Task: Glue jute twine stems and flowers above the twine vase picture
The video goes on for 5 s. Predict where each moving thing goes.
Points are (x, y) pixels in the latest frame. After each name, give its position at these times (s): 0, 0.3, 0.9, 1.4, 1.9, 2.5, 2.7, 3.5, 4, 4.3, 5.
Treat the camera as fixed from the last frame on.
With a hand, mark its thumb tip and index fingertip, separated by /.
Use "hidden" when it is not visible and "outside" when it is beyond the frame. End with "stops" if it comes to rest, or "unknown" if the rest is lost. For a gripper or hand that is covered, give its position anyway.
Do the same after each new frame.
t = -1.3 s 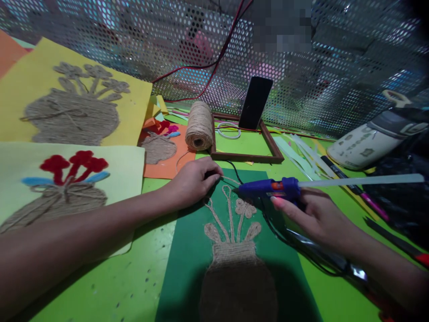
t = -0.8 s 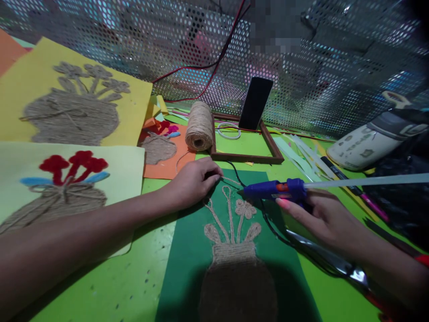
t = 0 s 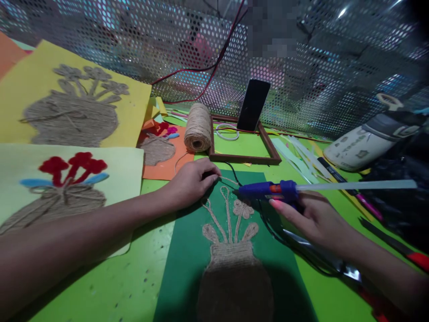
right hand: (275, 203)/(300, 223) (277, 208)/(301, 230) (276, 205)/(288, 219) (277, 203)/(300, 221) (277, 204)/(300, 224) (270, 205)/(274, 216) (270, 208)/(272, 218) (276, 201)/(298, 222) (273, 205)/(283, 221) (274, 200)/(295, 220) (276, 201)/(299, 221)

